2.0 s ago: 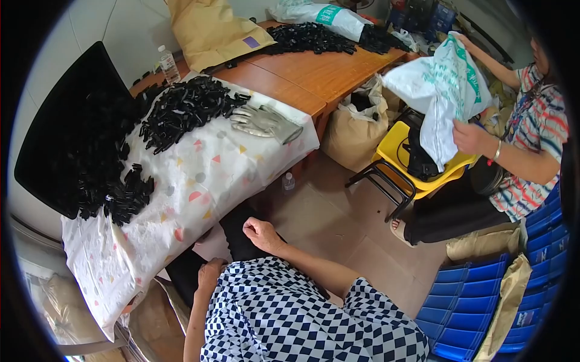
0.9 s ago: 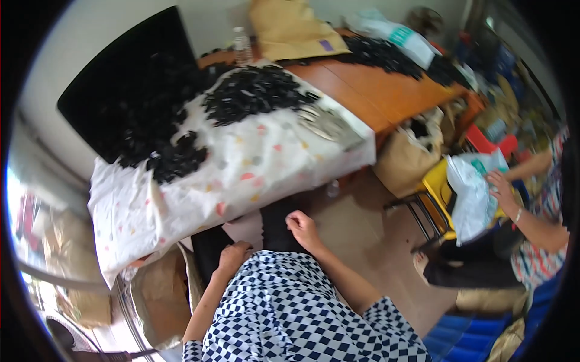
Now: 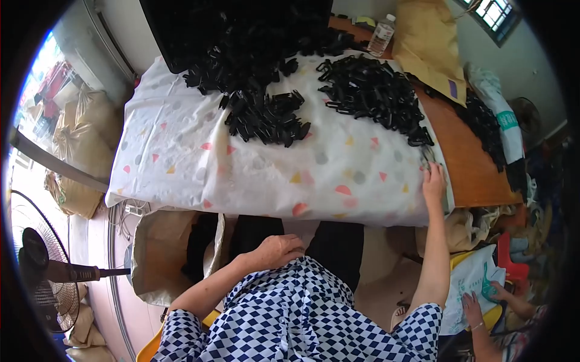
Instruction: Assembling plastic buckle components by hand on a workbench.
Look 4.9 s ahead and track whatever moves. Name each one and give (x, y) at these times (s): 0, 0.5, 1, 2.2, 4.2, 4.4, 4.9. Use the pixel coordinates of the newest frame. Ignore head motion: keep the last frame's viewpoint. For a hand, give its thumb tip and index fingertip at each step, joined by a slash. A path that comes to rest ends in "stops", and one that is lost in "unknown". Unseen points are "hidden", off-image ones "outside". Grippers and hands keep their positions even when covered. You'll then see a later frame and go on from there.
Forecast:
black buckle frame: hidden hidden (340, 112) (337, 182) hidden hidden hidden
black buckle body: hidden (302, 131) (302, 131) (302, 131) (302, 131) (306, 136) (315, 149)
black buckle frame: hidden hidden hidden hidden (326, 99) (326, 105) (347, 145)
left hand: (301, 255)/(303, 250) (285, 138)/(296, 132) (281, 144)/(284, 139) (320, 194)/(318, 180) (290, 127)/(300, 123) (292, 134)/(299, 134) (321, 161)/(317, 145)
right hand: (427, 170)/(430, 163) (358, 134)/(356, 121) (346, 116)/(346, 113) (341, 181)/(336, 179) (324, 118)/(328, 108) (330, 110)/(331, 103) (352, 143)/(345, 142)

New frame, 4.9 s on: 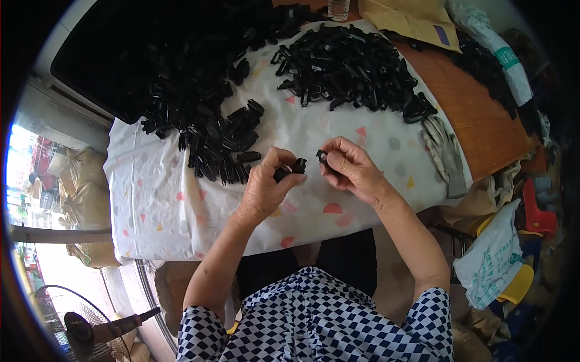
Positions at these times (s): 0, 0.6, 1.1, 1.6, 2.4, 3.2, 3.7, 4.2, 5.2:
black buckle body: (290, 169) (299, 193) (288, 215) (269, 218) hidden hidden hidden hidden hidden
black buckle frame: (324, 159) (310, 195) (303, 216) (281, 212) hidden hidden hidden hidden hidden
black buckle body: hidden hidden hidden hidden (268, 161) (264, 173) (262, 181) (262, 184) (274, 223)
black buckle frame: hidden hidden hidden hidden hidden (308, 138) (296, 155) (294, 156) (286, 219)
left hand: (302, 179)/(292, 163) (301, 202)/(299, 188) (300, 225)/(294, 212) (288, 223)/(289, 212) (270, 180)/(271, 164) (280, 186)/(275, 180) (270, 188)/(258, 177) (269, 188)/(258, 179) (281, 227)/(276, 216)
right hand: (330, 153)/(322, 152) (314, 193)/(314, 195) (305, 211)/(305, 213) (294, 210)/(273, 216) (344, 120)/(346, 111) (309, 141)/(304, 134) (297, 156)/(293, 151) (292, 157)/(291, 151) (291, 219)/(289, 216)

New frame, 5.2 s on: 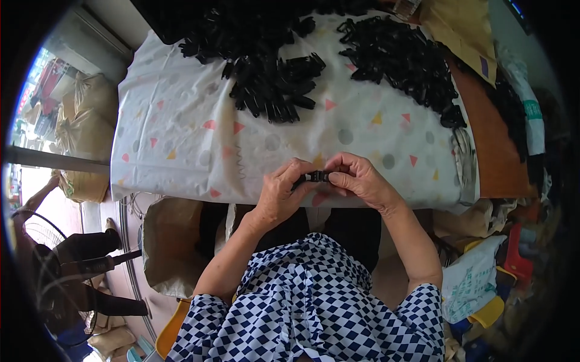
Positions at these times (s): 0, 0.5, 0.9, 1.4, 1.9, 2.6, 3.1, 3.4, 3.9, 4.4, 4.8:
black buckle body: (308, 177) (318, 203) (241, 215) (203, 249) hidden hidden hidden hidden hidden hidden hidden
black buckle frame: (324, 176) (331, 200) (262, 215) (213, 249) hidden hidden hidden hidden hidden hidden hidden
black buckle body: hidden hidden hidden hidden hidden (267, 122) (285, 159) (286, 169) (301, 180) (307, 151) (298, 146)
black buckle frame: hidden hidden hidden hidden (359, 78) (365, 74) (297, 158) (300, 168) (310, 179) (317, 156) (306, 149)
left hand: (313, 184)/(314, 170) (316, 210)/(313, 196) (257, 221)/(256, 207) (213, 252)/(214, 243) (234, 172)/(229, 159) (268, 131)/(264, 111) (284, 168)/(288, 151) (286, 178)/(291, 160) (300, 190)/(303, 173) (310, 164)/(312, 148) (304, 146)/(310, 148)
right hand: (329, 177)/(327, 174) (328, 198)/(332, 200) (268, 215)/(256, 226) (218, 257)/(219, 256) (372, 88)/(368, 75) (368, 78)/(364, 77) (303, 156)/(298, 157) (304, 168)/(301, 168) (311, 179)/(315, 189) (324, 143)/(294, 156) (308, 152)/(301, 168)

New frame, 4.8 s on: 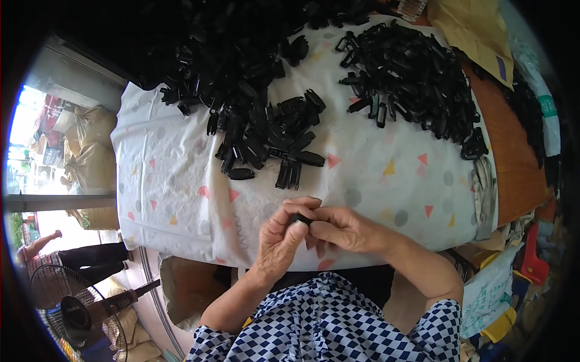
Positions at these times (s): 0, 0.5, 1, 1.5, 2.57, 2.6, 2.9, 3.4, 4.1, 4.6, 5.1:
black buckle body: hidden hidden (290, 207) (314, 216) (318, 223) (316, 224) (319, 235) (290, 256) (229, 277) hidden hidden
black buckle frame: hidden hidden (344, 194) (326, 214) (333, 226) (332, 227) (330, 234) (303, 264) (233, 274) hidden hidden
left hand: (304, 223)/(312, 219) (271, 183)/(282, 170) (302, 217)/(295, 190) (319, 227)/(316, 206) (321, 230)/(322, 215) (321, 231)/(322, 217) (316, 240)/(316, 228) (292, 269)/(290, 251) (230, 279)/(238, 265) (208, 270)/(197, 264) (251, 188)/(246, 170)
right hand: (309, 229)/(304, 236) (373, 118)/(384, 111) (351, 193)/(340, 188) (329, 212)/(321, 209) (340, 224)/(337, 222) (338, 225)/(336, 223) (329, 235)/(334, 233) (303, 264)/(277, 255) (237, 282)/(240, 289) (251, 292)/(244, 283) (378, 138)/(378, 122)

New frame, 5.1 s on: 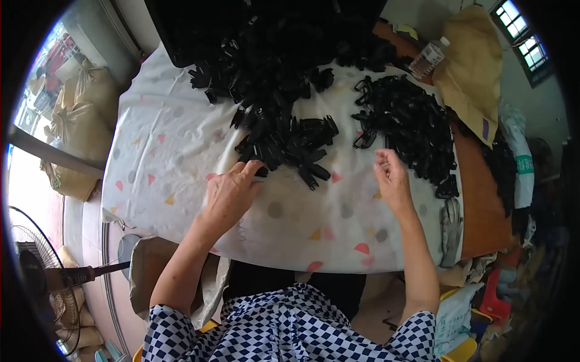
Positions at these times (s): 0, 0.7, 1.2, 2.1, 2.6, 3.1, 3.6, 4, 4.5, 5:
black buckle body: (260, 171) (254, 179) (297, 216) (298, 243) (298, 252) (308, 218) hidden hidden hidden hidden
black buckle frame: hidden (371, 133) (312, 216) (310, 242) (305, 250) (310, 229) hidden hidden hidden hidden
black buckle body: (308, 178) (308, 178) (308, 178) (308, 178) (308, 178) (308, 178) (308, 178) (306, 185) (311, 225) (312, 223)
black buckle frame: hidden hidden (361, 138) (361, 138) (361, 138) (361, 138) (358, 140) (359, 153) (332, 217) (325, 224)
left hand: (259, 185)/(258, 167) (255, 187)/(254, 173) (295, 227)/(289, 217) (293, 246)/(296, 229) (294, 259)/(296, 247) (304, 224)/(307, 215) (293, 185)/(296, 174) (295, 188)/(300, 178) (307, 229)/(309, 219) (310, 228)/(313, 214)
right hand: (374, 167)/(377, 154) (370, 139)/(372, 125) (320, 214)/(313, 212) (316, 240)/(307, 239) (305, 251)/(304, 252) (319, 220)/(288, 228) (359, 148)/(359, 137) (358, 159)/(363, 151) (338, 212)/(330, 204) (327, 224)/(322, 220)

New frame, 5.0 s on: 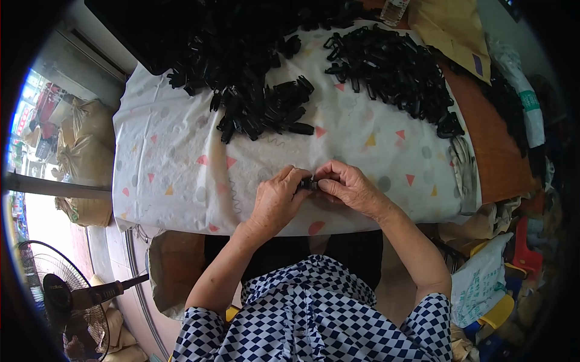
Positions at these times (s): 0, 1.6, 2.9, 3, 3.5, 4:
black buckle body: (304, 184) (239, 241) hidden hidden hidden hidden
black buckle frame: (315, 182) (247, 237) hidden hidden hidden hidden
left hand: (306, 191)/(305, 176) (257, 248)/(251, 232) (145, 316)/(141, 313) (149, 302)/(146, 299) (227, 188)/(229, 179) (246, 148)/(247, 126)
right hand: (319, 182)/(315, 180) (253, 232)/(257, 231) (262, 251)/(256, 251) (262, 254)/(257, 254) (339, 227)/(334, 224) (354, 82)/(343, 64)

